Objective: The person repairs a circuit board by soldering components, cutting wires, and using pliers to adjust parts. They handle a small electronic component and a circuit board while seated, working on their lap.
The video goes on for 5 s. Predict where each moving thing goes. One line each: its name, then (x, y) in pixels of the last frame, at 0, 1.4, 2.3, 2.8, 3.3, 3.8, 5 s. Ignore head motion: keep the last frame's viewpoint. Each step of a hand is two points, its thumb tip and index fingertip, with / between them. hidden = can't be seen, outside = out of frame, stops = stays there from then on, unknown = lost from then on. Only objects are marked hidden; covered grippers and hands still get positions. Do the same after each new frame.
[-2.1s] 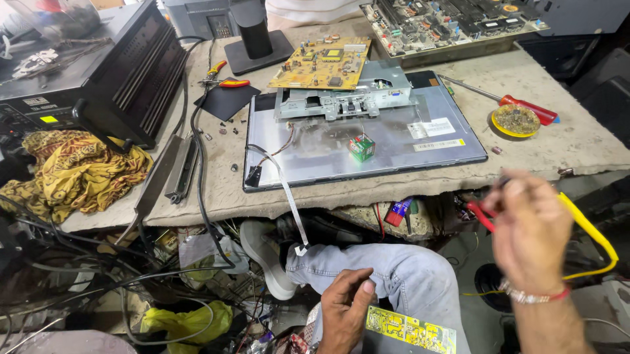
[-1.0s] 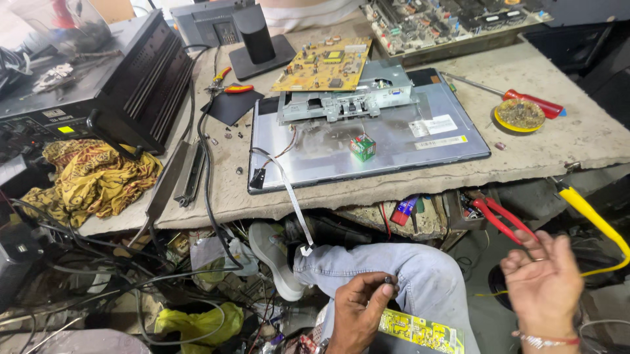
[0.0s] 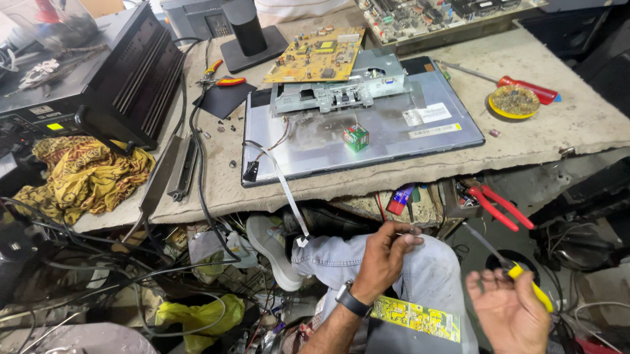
yellow soldering iron: (520, 275) (464, 253) stops
small black capacitor: (414, 231) (400, 236) stops
left hand: (410, 235)/(414, 231) (398, 241)/(398, 232) stops
right hand: (535, 272)/(514, 272) (481, 261)/(472, 256) (478, 258)/(471, 247) stops

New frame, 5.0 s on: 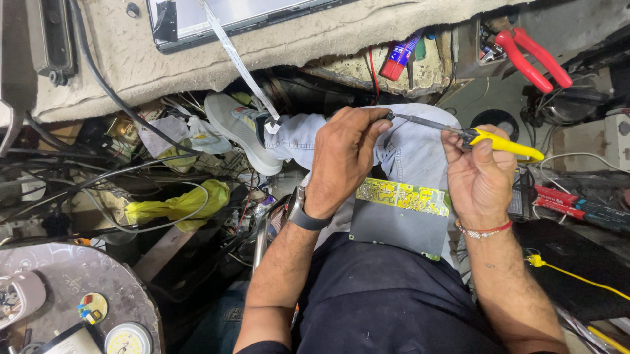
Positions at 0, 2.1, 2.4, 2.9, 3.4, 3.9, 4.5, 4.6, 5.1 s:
yellow soldering iron: (485, 139) hidden hidden outside stops
small black capacitor: (389, 115) (389, 143) (407, 162) (435, 157) (433, 149) outside outside outside outside
left hand: (387, 125)/(385, 112) (386, 156)/(390, 149) (397, 163)/(408, 171) (466, 235)/(443, 207) outside (404, 120)/(401, 129) (343, 192)/(338, 180) (346, 193)/(339, 178) (361, 198)/(349, 165)
right hand: (490, 135)/(479, 121) (475, 160)/(501, 150) (407, 172)/(414, 163) (431, 166)/(439, 154) (432, 158)/(431, 148) outside outside outside outside

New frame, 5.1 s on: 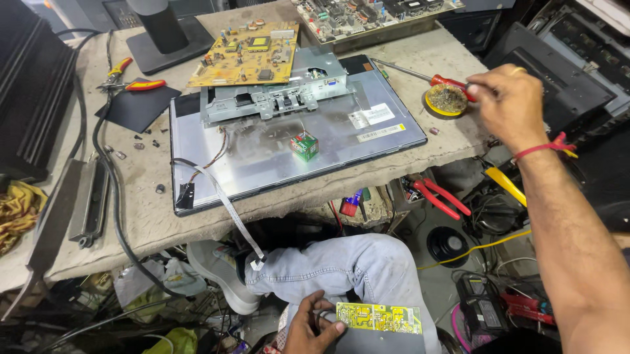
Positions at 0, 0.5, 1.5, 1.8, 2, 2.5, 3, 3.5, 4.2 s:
orange power supply circuit board: (379, 332) (386, 350) (435, 351) (430, 352) (430, 332) (430, 316) (409, 299) (411, 304) (409, 296)
small black capacitor: (466, 87) (476, 223) (457, 274) (453, 292) (458, 289) (464, 287) (453, 274) (464, 281) (458, 277)
left hand: (340, 327)/(324, 295) (350, 351)/(343, 311) outside outside outside/(419, 352) (414, 349)/(420, 342) (398, 330)/(402, 322) (395, 342)/(406, 325) (398, 331)/(407, 320)
right hand: (471, 89)/(468, 81) (483, 225)/(476, 215) (466, 275)/(456, 272) (462, 286)/(453, 282) (464, 291)/(456, 288) (467, 294)/(466, 281) (458, 279)/(454, 272) (472, 289)/(466, 279) (467, 280)/(462, 270)

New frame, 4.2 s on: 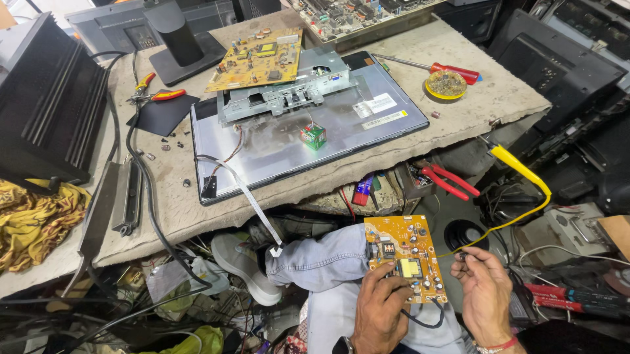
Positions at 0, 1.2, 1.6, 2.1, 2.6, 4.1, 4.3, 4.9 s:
orange power supply circuit board: (404, 259) (397, 267) (398, 263) (398, 264) (395, 262) (384, 268) (390, 258) (388, 256)
small black capacitor: (463, 256) (454, 262) (452, 258) (452, 258) (620, 300) (582, 258) hidden hidden
left hand: (401, 304)/(409, 291) (395, 305)/(405, 288) (396, 304)/(406, 289) (395, 305)/(406, 290) (393, 306)/(401, 290) (383, 308)/(395, 289) (386, 304)/(397, 286) (391, 297)/(401, 279)
right hand: (471, 258)/(466, 250) (462, 258)/(454, 250) (461, 258)/(454, 250) (461, 257)/(453, 253) (594, 273)/(582, 246) (594, 249)/(569, 231) (620, 264)/(593, 235) (565, 274)/(566, 228)

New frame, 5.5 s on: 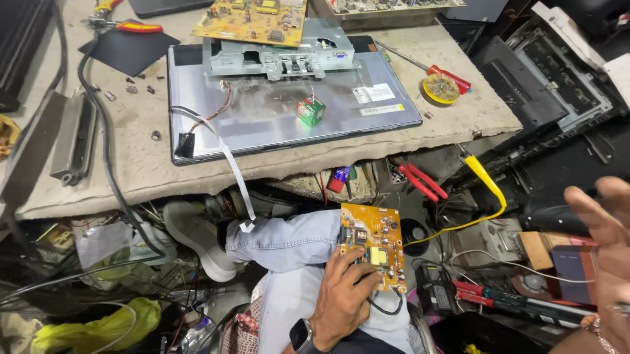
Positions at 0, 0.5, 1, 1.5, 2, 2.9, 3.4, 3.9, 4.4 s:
right hand: (538, 269)/(567, 223) (550, 296)/(565, 246) (570, 313)/(541, 263) (576, 311)/(567, 281) (508, 302)/(507, 290) (463, 307)/(464, 304) (461, 308)/(466, 306) (484, 319)/(486, 302) (433, 336)/(437, 311)

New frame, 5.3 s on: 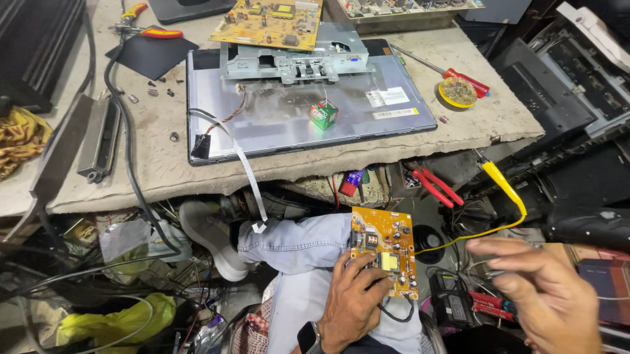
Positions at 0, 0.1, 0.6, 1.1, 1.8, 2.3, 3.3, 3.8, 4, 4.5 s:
orange power supply circuit board: (383, 252) (384, 254) (387, 255) (378, 243) (380, 239) stops
small black capacitor: hidden (446, 276) (435, 275) (507, 249) (424, 275) (420, 275) (412, 266) (410, 265) stops
left hand: (373, 298)/(387, 282) (374, 300)/(389, 282) (391, 301)/(382, 265) (377, 295)/(389, 282) (382, 298)/(391, 285) stops
right hand: (497, 274)/(494, 264) (467, 281)/(459, 272) (447, 277)/(437, 271) (463, 279)/(459, 275) (427, 280)/(427, 272) (423, 280)/(425, 274) (415, 272)/(416, 262) (414, 270)/(414, 261) stops

